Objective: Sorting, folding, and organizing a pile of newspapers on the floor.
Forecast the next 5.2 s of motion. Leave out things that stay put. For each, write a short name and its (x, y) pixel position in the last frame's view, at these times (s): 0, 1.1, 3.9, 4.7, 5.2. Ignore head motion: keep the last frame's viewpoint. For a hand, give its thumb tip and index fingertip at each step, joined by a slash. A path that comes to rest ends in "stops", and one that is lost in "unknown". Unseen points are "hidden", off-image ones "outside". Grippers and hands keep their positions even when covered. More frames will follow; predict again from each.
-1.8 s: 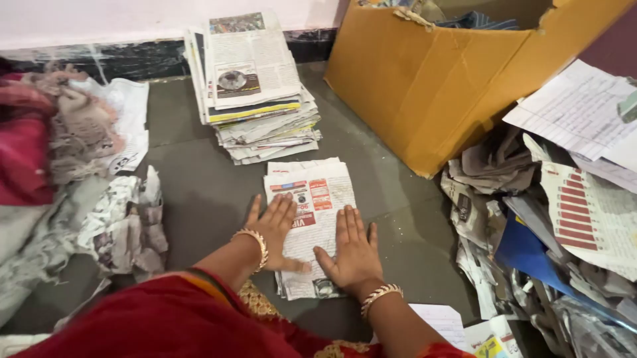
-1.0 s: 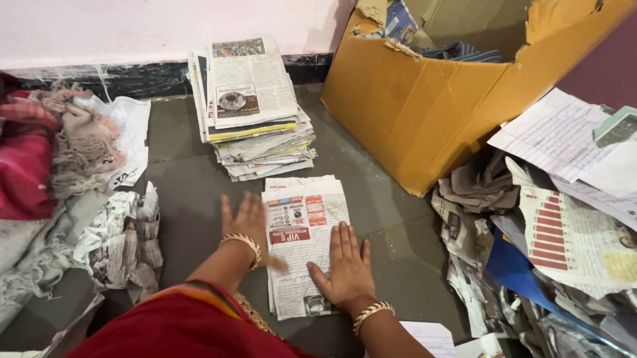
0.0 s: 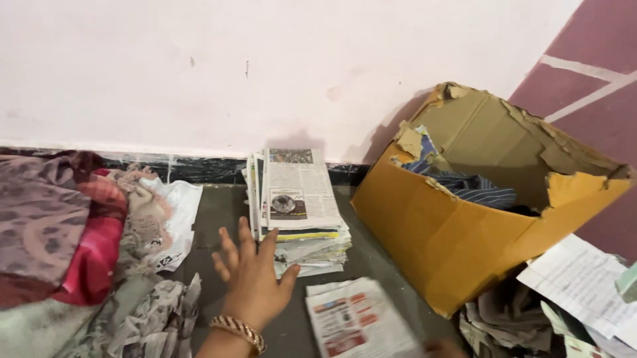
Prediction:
folded newspaper with red VIP advert: (360, 326) (284, 182) (346, 217) stops
bunch of white written sheets: (584, 288) (584, 288) (584, 288) (615, 308) outside
left hand: (296, 271)/(275, 230) (309, 292)/(286, 248) (191, 264)/(173, 251) outside/(318, 318) (339, 354)/(322, 316)
right hand: outside/(457, 338) (324, 194)/(328, 185) outside outside unknown

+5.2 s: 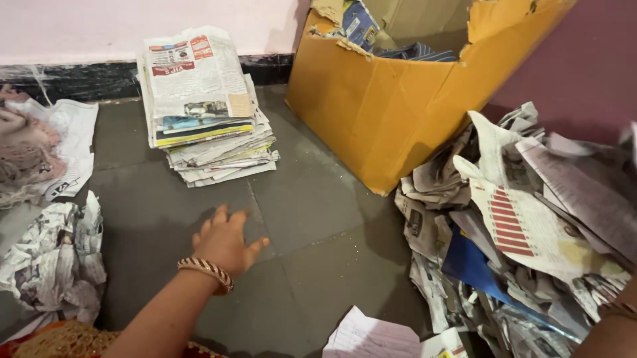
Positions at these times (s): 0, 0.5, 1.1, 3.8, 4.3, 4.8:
bunch of white written sheets: (526, 149) (503, 145) stops
newspaper with red bar chart: (526, 227) (515, 226) (576, 150) hidden hidden (485, 189)
newspaper with yellow photo and red headline strip: hidden hidden hidden hidden (485, 170) (322, 221)
crumpled newspaper with dark blue patch: hidden hidden hidden hidden (474, 142) (335, 205)
left hand: (265, 245)/(246, 215) (269, 245)/(250, 214) (269, 240)/(251, 203) (287, 244)/(275, 218) (303, 229)/(286, 213) (305, 243)/(301, 231)

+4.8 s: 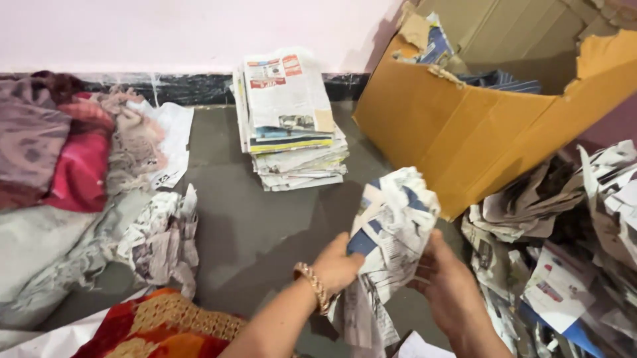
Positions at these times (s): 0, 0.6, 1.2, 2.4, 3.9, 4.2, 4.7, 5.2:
newspaper with yellow photo and red headline strip: (383, 239) (374, 246) (392, 261) (391, 251) (397, 270) (407, 265) (377, 264) (400, 207)
crumpled newspaper with dark blue patch: (395, 224) (403, 227) hidden hidden (465, 347) stops
left hand: (363, 257)/(358, 245) (354, 246)/(358, 242) (382, 260)/(390, 244) (344, 230)/(329, 210) (330, 213)/(307, 214) (331, 210)/(318, 190) (353, 212)/(338, 199) (372, 230)/(376, 225)
right hand: (433, 238)/(406, 245) (413, 248)/(411, 230) (420, 231)/(391, 238) (460, 253)/(458, 244) (471, 241)/(463, 243) (479, 237)/(469, 233) (414, 247)/(414, 232) (461, 217)/(450, 215)

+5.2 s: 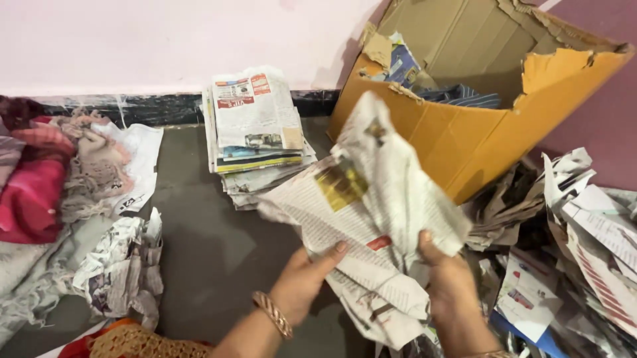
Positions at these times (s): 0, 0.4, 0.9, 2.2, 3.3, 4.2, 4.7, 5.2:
newspaper with yellow photo and red headline strip: (368, 224) (378, 212) (377, 212) (374, 271) (382, 265) (382, 262) stops
left hand: (341, 248)/(347, 242) (295, 236)/(301, 240) (290, 237)/(297, 237) (326, 246)/(331, 241) (278, 239)/(281, 227) (280, 213)/(278, 212) (275, 211)/(272, 213) (278, 207)/(275, 209)
right hand: (426, 231)/(417, 229) (459, 232)/(457, 224) (455, 234)/(454, 227) (430, 242)/(431, 234) (463, 240)/(463, 232) (463, 240)/(464, 234) (463, 242)/(463, 236) (481, 226)/(473, 229)

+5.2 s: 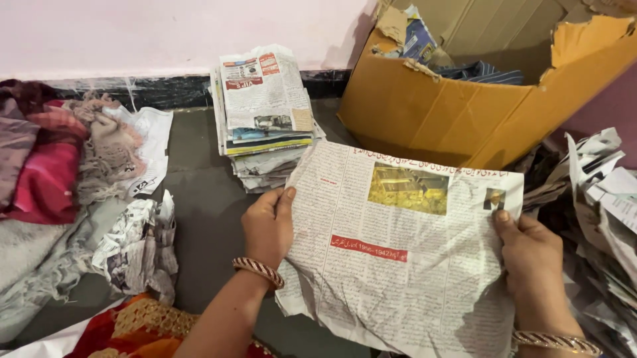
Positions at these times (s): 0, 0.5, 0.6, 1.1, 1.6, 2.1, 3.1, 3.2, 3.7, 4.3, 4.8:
newspaper with yellow photo and red headline strip: (398, 247) (393, 239) (396, 239) (393, 242) (394, 242) (417, 226) (420, 219) (423, 217) (374, 208) (372, 237) (375, 241)
left hand: (291, 190)/(288, 192) (283, 187)/(279, 192) (280, 188)/(275, 197) (276, 189)/(272, 200) (294, 198)/(290, 204) (316, 232)/(320, 227) (300, 201)/(274, 230) (294, 200)/(280, 223) (355, 248)/(354, 225) (330, 244)/(340, 227) (320, 236)/(328, 231)
right hand: (500, 213)/(491, 216) (495, 211)/(498, 223) (499, 210)/(495, 216) (500, 208)/(489, 211) (504, 208)/(493, 214) (533, 206)/(518, 209) (539, 218)/(525, 227) (543, 218)/(528, 218) (478, 220)/(466, 229) (435, 236)/(427, 240) (435, 241)/(427, 244)

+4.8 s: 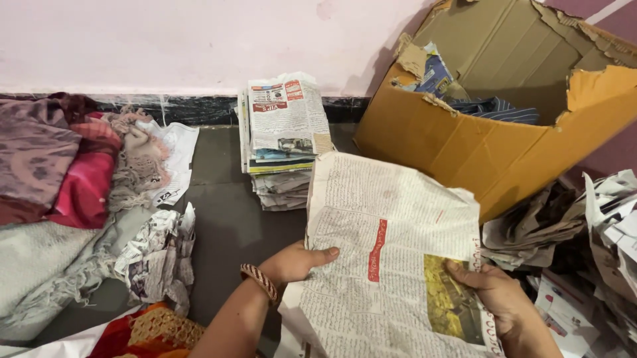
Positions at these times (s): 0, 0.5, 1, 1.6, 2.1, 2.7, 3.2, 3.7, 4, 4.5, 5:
newspaper with yellow photo and red headline strip: (390, 261) (388, 257) (390, 256) (396, 257) (400, 262) (397, 259) (405, 253) (387, 269) (358, 239) (330, 245) (335, 270)
left hand: (336, 252)/(344, 248) (325, 253)/(324, 249) (310, 225)/(319, 235) (318, 236)/(307, 229) (324, 239)/(310, 238) (309, 232)/(302, 233) (336, 251)/(343, 242) (281, 198)/(294, 191) (272, 215)/(281, 243) (319, 296)/(287, 270) (298, 300)/(292, 291)
right hand: (451, 264)/(443, 267) (447, 263)/(438, 268) (450, 267)/(437, 266) (459, 266)/(447, 265) (462, 265)/(450, 264) (459, 265)/(447, 264) (473, 263)/(460, 257) (472, 253)/(470, 265) (415, 270)/(407, 265) (366, 303)/(355, 267) (345, 346)/(328, 311)

